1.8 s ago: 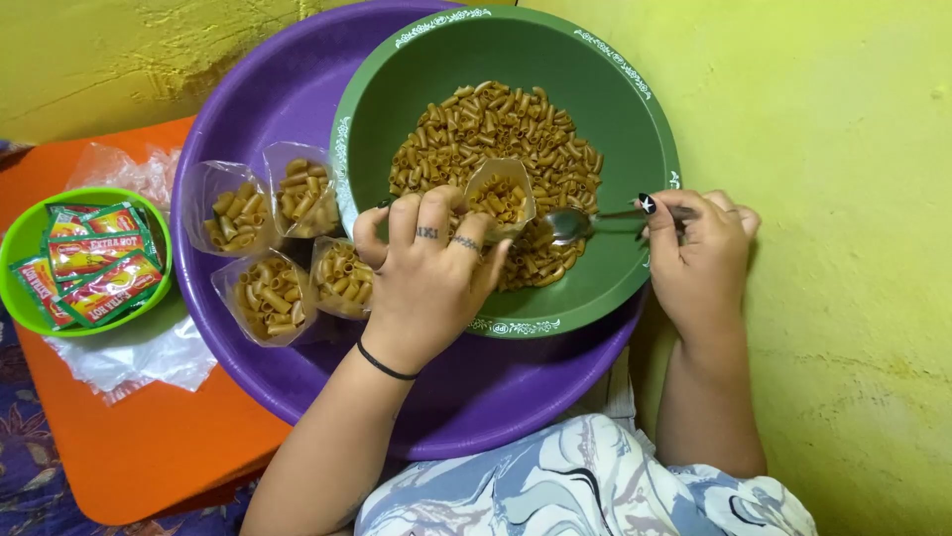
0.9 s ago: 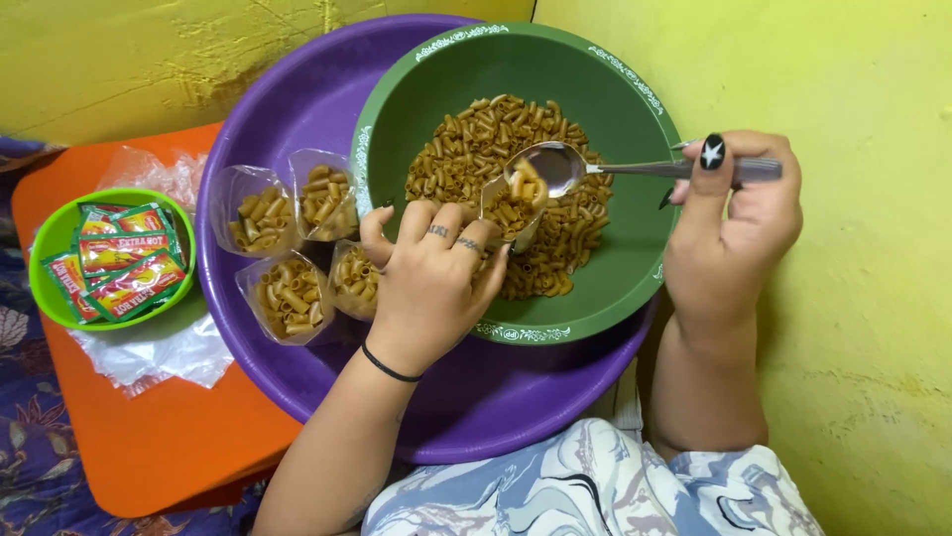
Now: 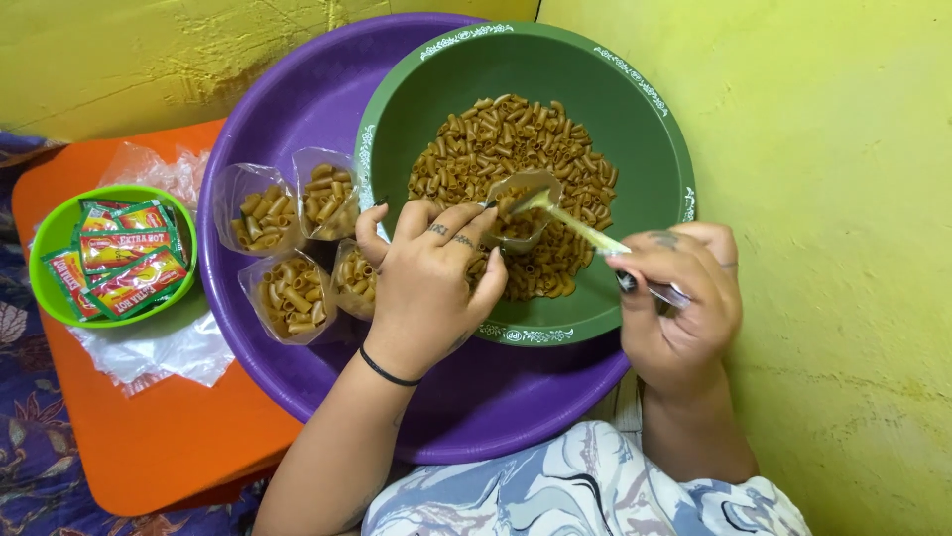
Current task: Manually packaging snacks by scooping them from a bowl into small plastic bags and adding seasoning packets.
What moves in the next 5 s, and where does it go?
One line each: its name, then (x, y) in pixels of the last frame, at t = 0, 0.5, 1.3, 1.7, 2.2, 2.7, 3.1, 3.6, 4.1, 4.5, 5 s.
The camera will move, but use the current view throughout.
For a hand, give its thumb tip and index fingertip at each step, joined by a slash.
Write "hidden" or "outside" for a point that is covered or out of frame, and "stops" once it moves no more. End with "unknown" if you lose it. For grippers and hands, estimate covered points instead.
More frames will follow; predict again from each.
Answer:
metal spoon: (592, 237) (571, 238) (589, 232) (593, 233) (670, 217) (643, 250) (667, 201) (593, 230) (587, 235) (660, 243) (621, 250)
left hand: (496, 246)/(494, 218) (486, 245)/(492, 216) (483, 234)/(491, 238) (481, 237)/(491, 240) (554, 240)/(526, 233) (504, 234)/(485, 231) (494, 231)/(490, 248) (460, 235)/(488, 241) (476, 229)/(491, 245) (495, 223)/(462, 234) (501, 216)/(479, 230)
right hand: (621, 272)/(612, 265) (602, 267)/(588, 261) (613, 253)/(601, 250) (623, 245)/(615, 250) (712, 219)/(711, 222) (699, 226)/(694, 226) (759, 180)/(755, 187) (612, 259)/(609, 253) (609, 253)/(605, 250) (707, 228)/(698, 237) (664, 213)/(651, 227)

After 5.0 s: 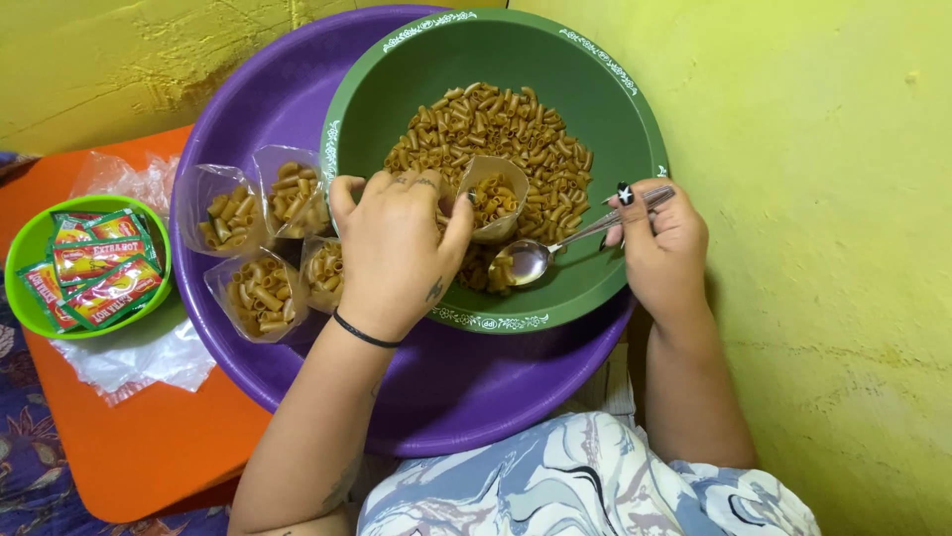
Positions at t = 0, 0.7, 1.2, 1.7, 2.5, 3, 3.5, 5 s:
metal spoon: (588, 231) (578, 199) (564, 217) (555, 215) (575, 214) (563, 199) (556, 194) (658, 173)
left hand: (463, 202)/(442, 218) (446, 199)/(432, 210) (436, 200)/(431, 209) (478, 240)/(446, 230) (452, 210)/(448, 239) (429, 206)/(461, 225) (460, 216)/(449, 209) (458, 200)/(449, 214)
right hand: (627, 191)/(615, 206) (635, 225)/(626, 222) (608, 252)/(602, 242) (585, 245)/(582, 237) (608, 231)/(608, 228) (598, 199)/(600, 204) (590, 211)/(583, 208) (738, 152)/(743, 154)

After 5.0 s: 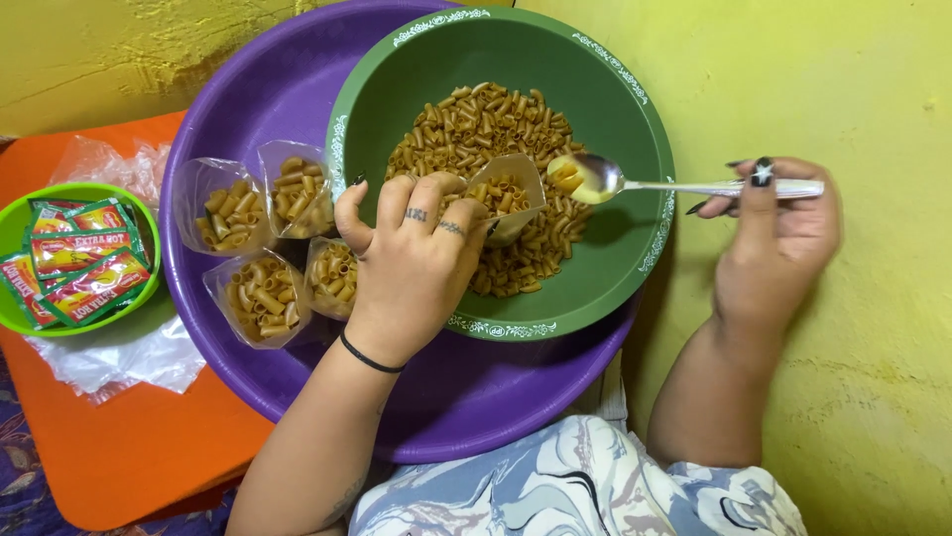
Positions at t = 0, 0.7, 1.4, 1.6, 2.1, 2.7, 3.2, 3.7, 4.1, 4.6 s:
metal spoon: (677, 188) (579, 216) (626, 187) (600, 205) (667, 185) (577, 221) (596, 200) (609, 207) (622, 177) (600, 227)
left hand: (476, 207)/(468, 221) (468, 213)/(472, 233) (473, 211)/(472, 235) (472, 212)/(471, 235) (475, 212)/(472, 233) (463, 211)/(472, 235) (463, 213)/(466, 239) (468, 212)/(469, 241) (463, 212)/(475, 239) (453, 220)/(479, 240)
right hand: (759, 171)/(764, 173) (612, 234)/(601, 231) (661, 187)/(654, 180) (630, 197)/(615, 197) (750, 177)/(752, 177) (614, 237)/(604, 232) (625, 197)/(618, 196) (654, 197)/(647, 196) (695, 176)/(695, 178) (634, 240)/(631, 243)

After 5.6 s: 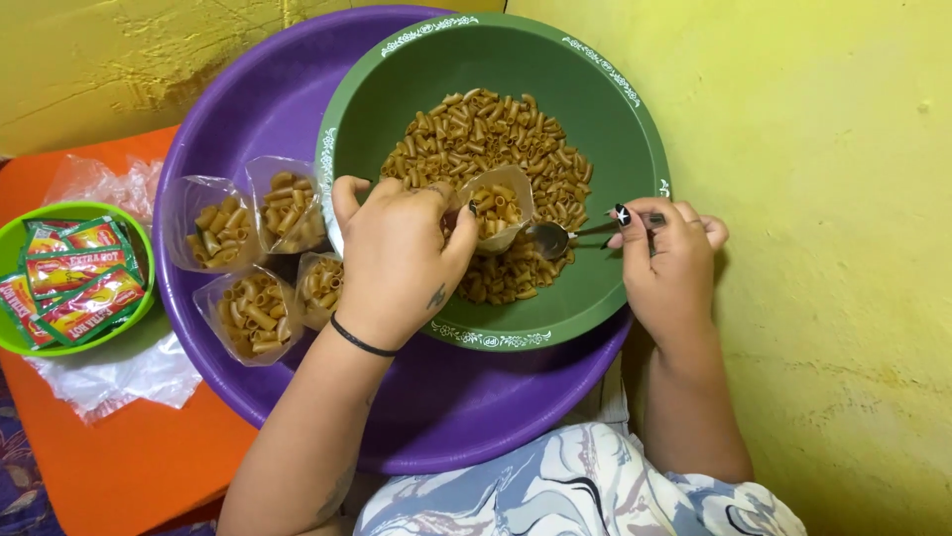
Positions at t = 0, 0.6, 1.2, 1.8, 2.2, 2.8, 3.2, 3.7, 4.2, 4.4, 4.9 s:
metal spoon: (595, 228) (624, 224) (560, 219) (643, 233) (597, 261) (610, 177) (589, 260) (648, 246) (636, 193) (633, 195) (670, 204)
left hand: (463, 213)/(449, 226) (452, 206)/(426, 245) (450, 206)/(432, 238) (454, 207)/(429, 237) (460, 208)/(431, 230) (451, 207)/(435, 236) (452, 202)/(435, 229) (455, 211)/(428, 236) (450, 212)/(433, 238) (451, 214)/(429, 240) (444, 213)/(428, 226)
right hand: (628, 208)/(619, 217) (691, 189)/(686, 194) (596, 234)/(587, 222) (702, 232)/(693, 234) (647, 235)/(631, 245) (672, 185)/(661, 180) (622, 238)/(614, 249) (717, 226)/(720, 226) (722, 163)/(717, 179) (722, 162)/(718, 176) (759, 177)/(760, 190)

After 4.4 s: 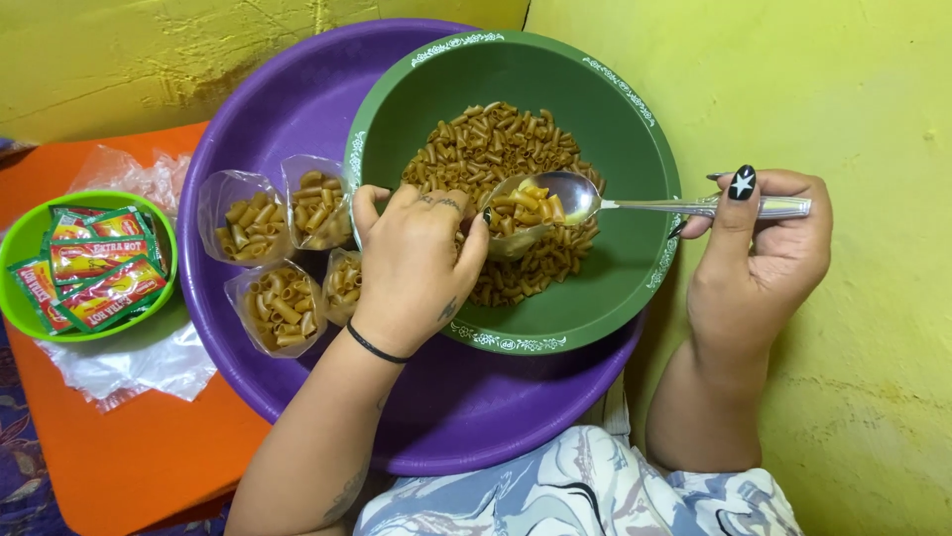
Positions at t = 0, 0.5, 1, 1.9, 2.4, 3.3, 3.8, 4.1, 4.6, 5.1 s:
metal spoon: (657, 205) (690, 216) (665, 243) (594, 243) (602, 234) (591, 244) (616, 242) (596, 236) (613, 240) (616, 245)
left hand: (480, 217)/(456, 242) (473, 216)/(457, 227) (519, 242)/(495, 220) (477, 237)/(483, 246) (492, 227)/(481, 245) (477, 207)/(467, 213) (486, 246)/(480, 247) (498, 258)/(496, 253) stops
right hand: (745, 177)/(740, 191) (776, 194)/(778, 206) (721, 220)/(723, 226) (623, 275)/(619, 267) (625, 271)/(622, 255) (617, 262)/(609, 264) (654, 263)/(639, 262) (625, 245)/(616, 251) (653, 253)/(642, 256) (657, 259)/(641, 265)

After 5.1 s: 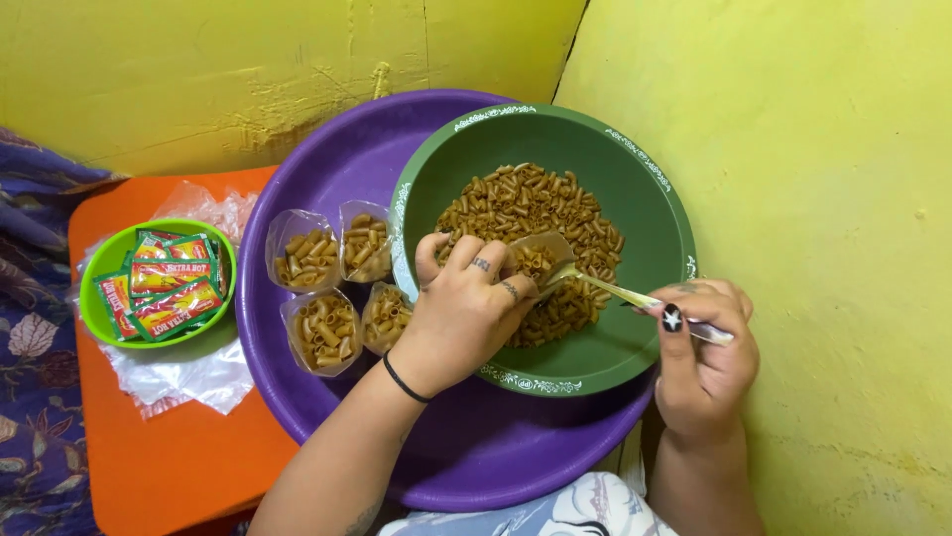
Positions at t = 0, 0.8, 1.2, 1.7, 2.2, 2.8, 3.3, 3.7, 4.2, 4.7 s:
metal spoon: (631, 296) (621, 292) (617, 287) (673, 261) (648, 282) (637, 265) (614, 292) (618, 291) (630, 296) (622, 301)
left hand: (527, 299)/(519, 295) (523, 302)/(517, 295) (525, 299)/(519, 296) (542, 304)/(517, 291) (529, 288)/(515, 294) (530, 291)/(520, 296) (529, 298)/(521, 295) (530, 297)/(519, 298) (524, 305)/(514, 291) (508, 296)/(503, 297)
right hand: (668, 311)/(654, 316) (662, 308)/(647, 315) (653, 300)/(643, 308) (714, 265)/(717, 261) (695, 268)/(685, 268) (689, 297)/(677, 280) (640, 305)/(630, 309) (654, 311)/(641, 312) (663, 310)/(651, 311) (649, 314)/(644, 316)

